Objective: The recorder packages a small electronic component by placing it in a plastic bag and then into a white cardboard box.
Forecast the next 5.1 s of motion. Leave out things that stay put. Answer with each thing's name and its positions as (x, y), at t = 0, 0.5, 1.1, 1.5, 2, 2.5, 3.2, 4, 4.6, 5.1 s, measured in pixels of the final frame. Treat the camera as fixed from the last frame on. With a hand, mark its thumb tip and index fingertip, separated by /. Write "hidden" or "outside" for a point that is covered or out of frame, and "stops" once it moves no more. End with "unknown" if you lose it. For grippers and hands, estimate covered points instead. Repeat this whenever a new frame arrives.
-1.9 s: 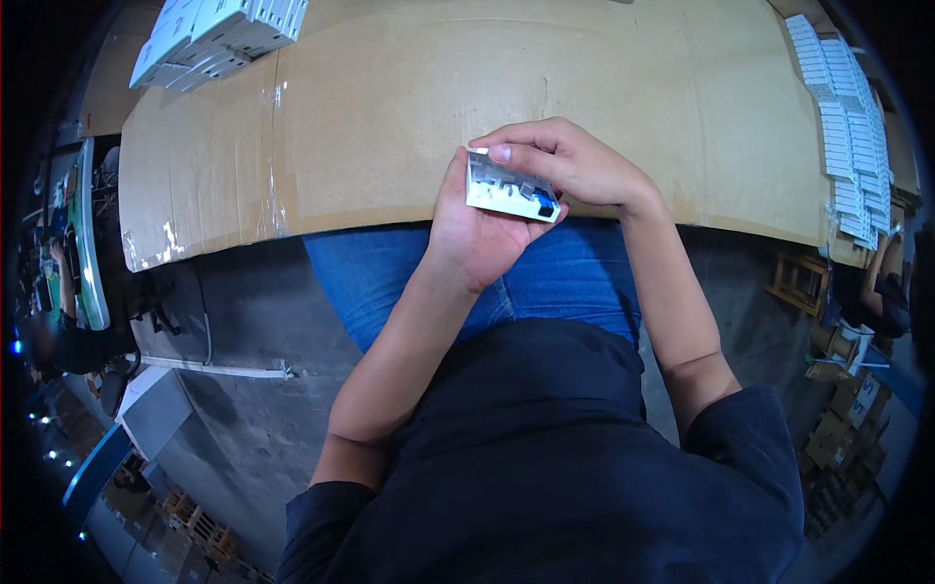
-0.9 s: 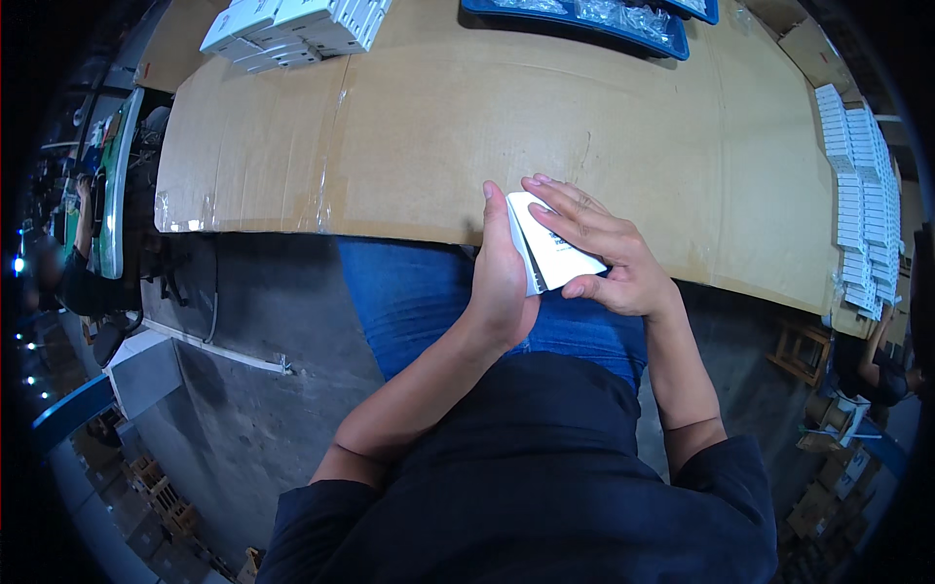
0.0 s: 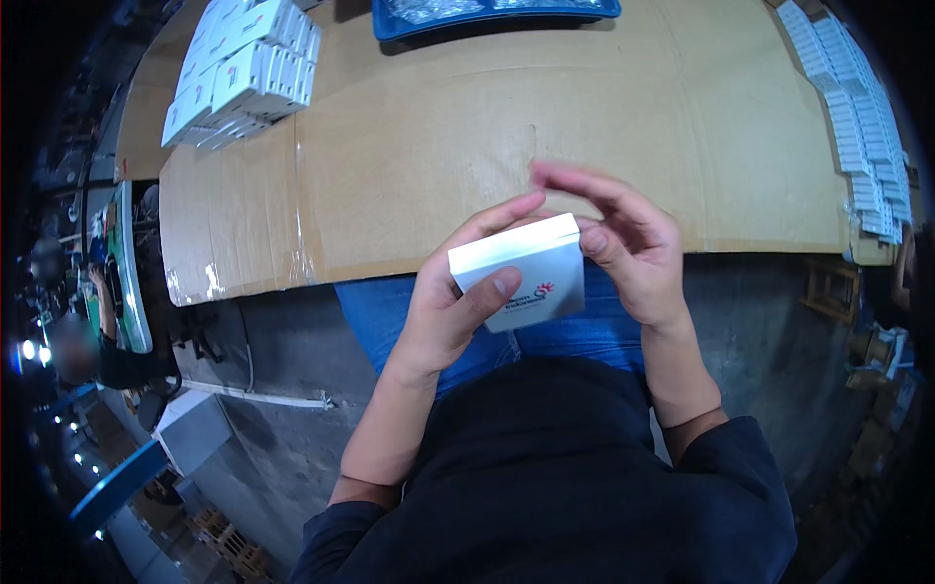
small white box with red logo: (520, 273) (518, 263) (497, 233) (537, 205) (506, 205) (496, 241) (495, 242) (493, 241) (484, 246) (486, 236)
left hand: (522, 277)/(531, 202) (526, 277)/(525, 220) (490, 235)/(500, 194) (485, 233)/(445, 167) (493, 234)/(467, 191) (492, 268)/(489, 219) (492, 270)/(490, 219) (487, 267)/(491, 220) (495, 261)/(481, 226) (496, 260)/(483, 226)
right hand: (599, 239)/(561, 188) (561, 251)/(550, 211) (528, 254)/(524, 213) (543, 220)/(555, 160) (527, 229)/(533, 169) (513, 270)/(510, 220) (513, 263)/(509, 223) (509, 265)/(507, 224) (501, 260)/(494, 209) (508, 252)/(508, 219)

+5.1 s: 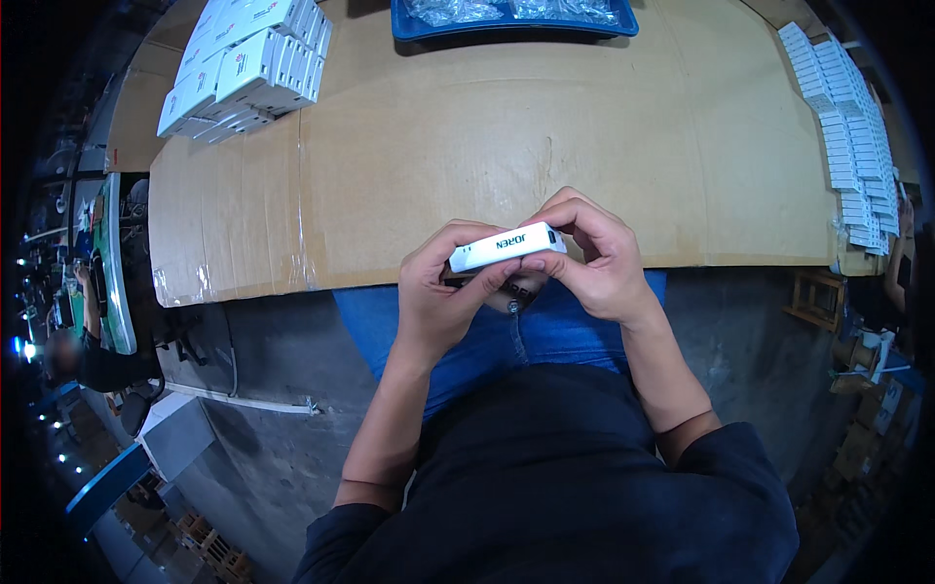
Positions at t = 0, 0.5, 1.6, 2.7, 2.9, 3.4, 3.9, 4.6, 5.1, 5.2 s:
small white box with red logo: (505, 248) (497, 238) (508, 238) (513, 234) (524, 220) (511, 224) (521, 214) (518, 208) (525, 224) (528, 219)
left hand: (514, 272)/(502, 238) (501, 260)/(492, 231) (503, 260)/(493, 226) (508, 252)/(503, 232) (506, 236)/(492, 207) (505, 244)/(498, 222) (506, 238)/(486, 202) (509, 240)/(495, 212) (449, 202)/(502, 213) (451, 200)/(523, 221)
right hand: (527, 265)/(529, 232) (525, 256)/(521, 219) (528, 253)/(524, 216) (524, 246)/(525, 220) (538, 227)/(541, 195) (526, 233)/(525, 209) (537, 238)/(539, 188) (539, 217)/(541, 173) (534, 206)/(527, 196) (538, 198)/(529, 193)

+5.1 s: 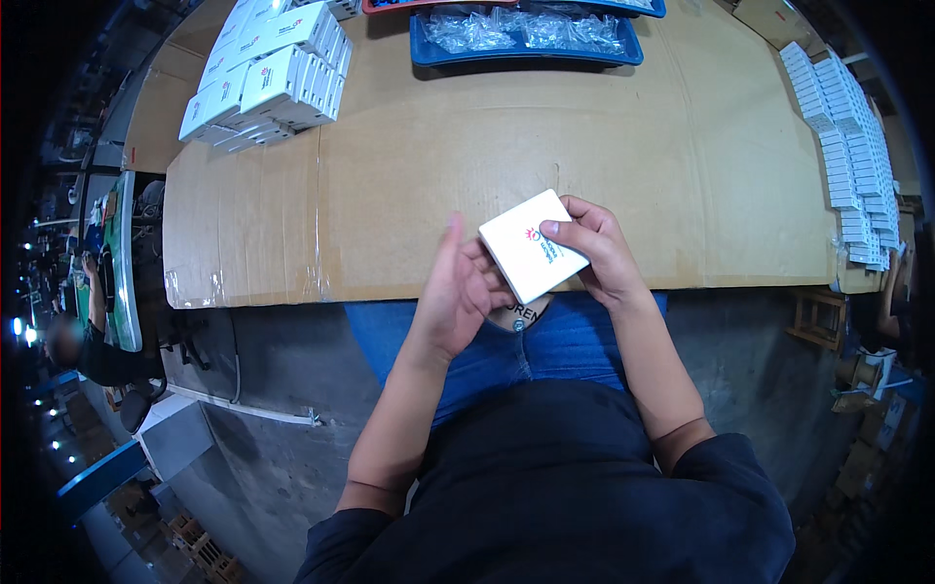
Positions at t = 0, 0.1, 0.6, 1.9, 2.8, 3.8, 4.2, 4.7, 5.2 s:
small white box with red logo: (533, 245) (537, 241) (526, 236) (732, 172) (856, 138) (854, 139) hidden hidden hidden
left hand: (463, 222)/(512, 234) (464, 221)/(531, 243) (502, 236)/(545, 236) (556, 247)/(525, 198) (628, 240)/(618, 182) (633, 247)/(624, 187) (645, 232)/(634, 187) (524, 188)/(528, 180) (279, 191)/(273, 182)
right hand: (542, 229)/(536, 219) (547, 221)/(538, 216) (550, 223)/(539, 195) (718, 184)/(751, 165) (843, 126)/(865, 151) (839, 128)/(855, 140) (780, 173)/(779, 161) (651, 237)/(649, 224) (519, 15)/(517, 8)

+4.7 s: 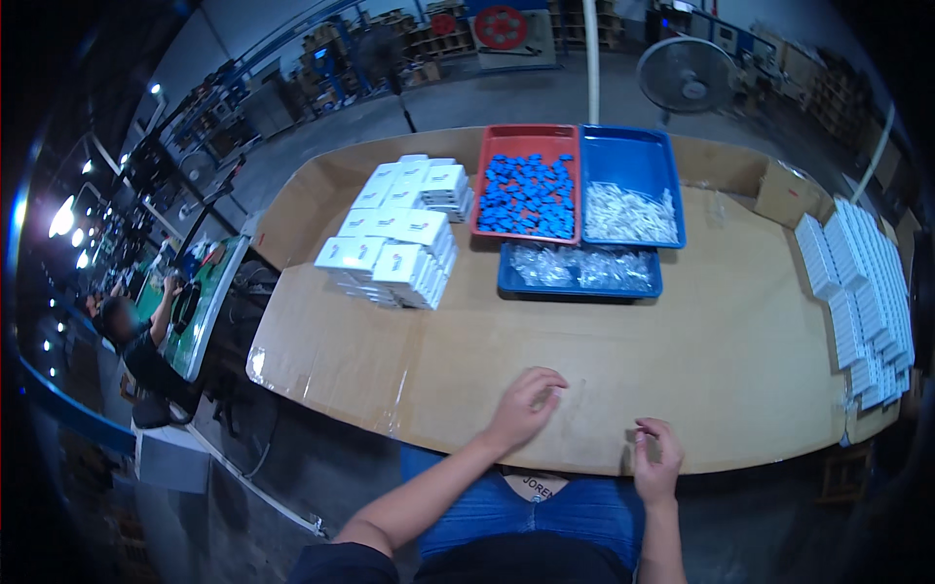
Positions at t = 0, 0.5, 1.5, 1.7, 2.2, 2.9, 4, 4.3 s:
small white box with red logo: (413, 159) (413, 159) (437, 148) (430, 147) (441, 108) (570, 388) (554, 430) (550, 429)
left hand: (556, 392)/(560, 387) (378, 341)/(376, 332) (390, 359)/(382, 334) (387, 356)/(379, 334) (387, 351)/(377, 329) (446, 353)/(464, 355) (540, 411)/(568, 412) (534, 411)/(558, 410)
right hand: (644, 434)/(644, 424) (567, 274)/(568, 265) (429, 156)/(435, 145) (425, 149)/(429, 136) (429, 115)/(437, 102) (597, 371)/(581, 359) (535, 453)/(550, 400) (533, 451)/(546, 397)

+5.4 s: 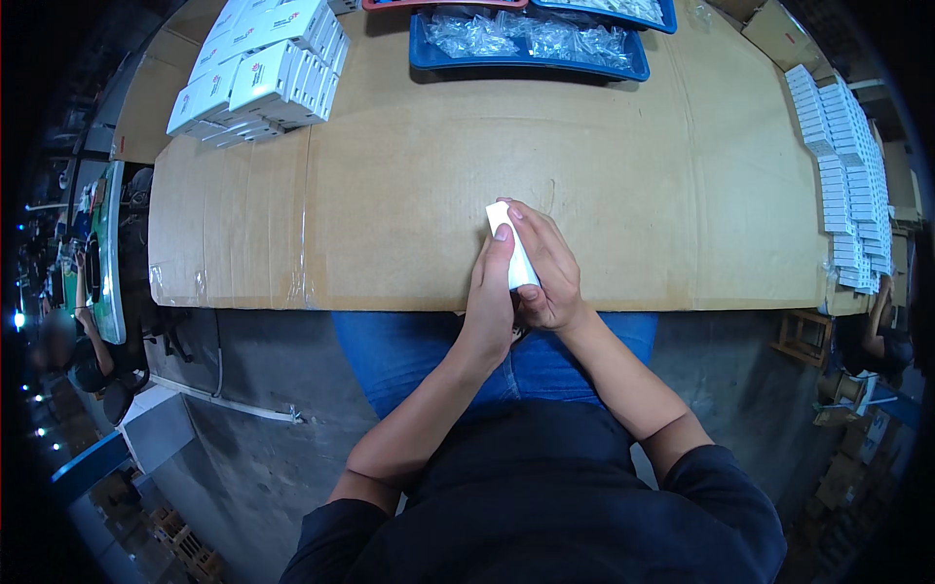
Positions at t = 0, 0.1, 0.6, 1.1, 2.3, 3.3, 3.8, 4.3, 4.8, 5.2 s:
small white box with red logo: (511, 248) (512, 248) (510, 254) (505, 254) (471, 248) (479, 250) (461, 272) (460, 286) (455, 297) (457, 281)
left hand: (499, 226)/(527, 226) (500, 227)/(528, 227) (498, 233)/(527, 231) (488, 231)/(522, 227) (464, 239)/(462, 198) (504, 285)/(456, 201) (457, 303)/(446, 220) (449, 315)/(443, 230) (443, 327)/(438, 241) (448, 321)/(436, 229)
right hand: (522, 293)/(512, 209) (524, 293)/(513, 211) (526, 298)/(512, 217) (530, 291)/(508, 216) (488, 276)/(484, 224) (494, 265)/(482, 229) (473, 294)/(468, 238) (476, 303)/(464, 249) (473, 314)/(461, 259) (475, 307)/(468, 250)

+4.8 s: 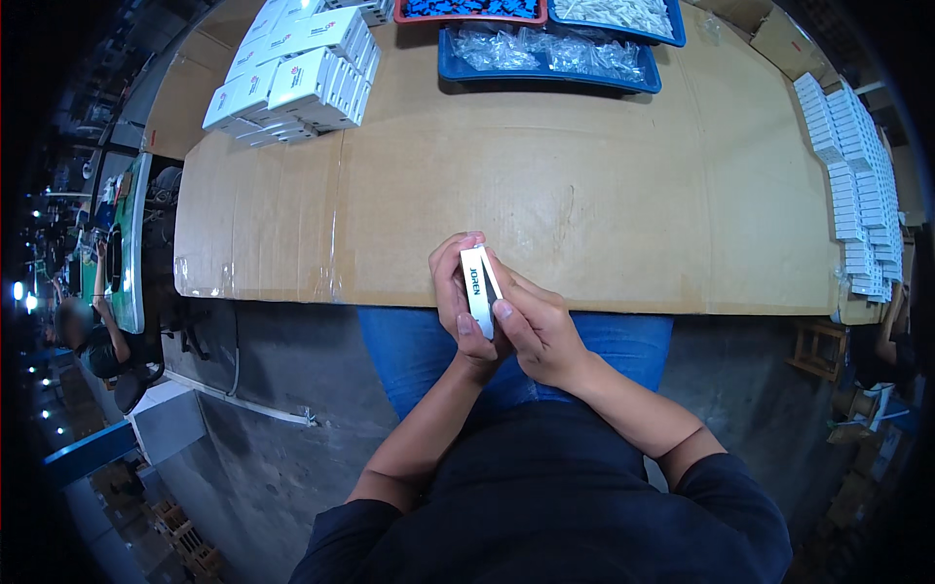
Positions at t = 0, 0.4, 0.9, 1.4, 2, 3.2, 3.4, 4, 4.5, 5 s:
small white box with red logo: (481, 289) (483, 274) (503, 264) (528, 274) (535, 272) (505, 240) (500, 238) (494, 242) (488, 234) (527, 239)
left hand: (469, 314)/(465, 237) (473, 308)/(464, 227) (442, 237)/(504, 216) (488, 236)/(546, 231) (502, 240)/(552, 240) (503, 233)/(510, 216) (498, 233)/(511, 218) (489, 240)/(508, 232) (483, 232)/(482, 201) (536, 284)/(503, 192)
right hand: (497, 305)/(486, 254) (499, 299)/(494, 246) (512, 312)/(515, 235) (514, 326)/(517, 235) (530, 326)/(530, 235) (528, 270)/(524, 226) (527, 265)/(520, 227) (519, 272)/(515, 235) (529, 253)/(512, 222) (529, 253)/(526, 219)

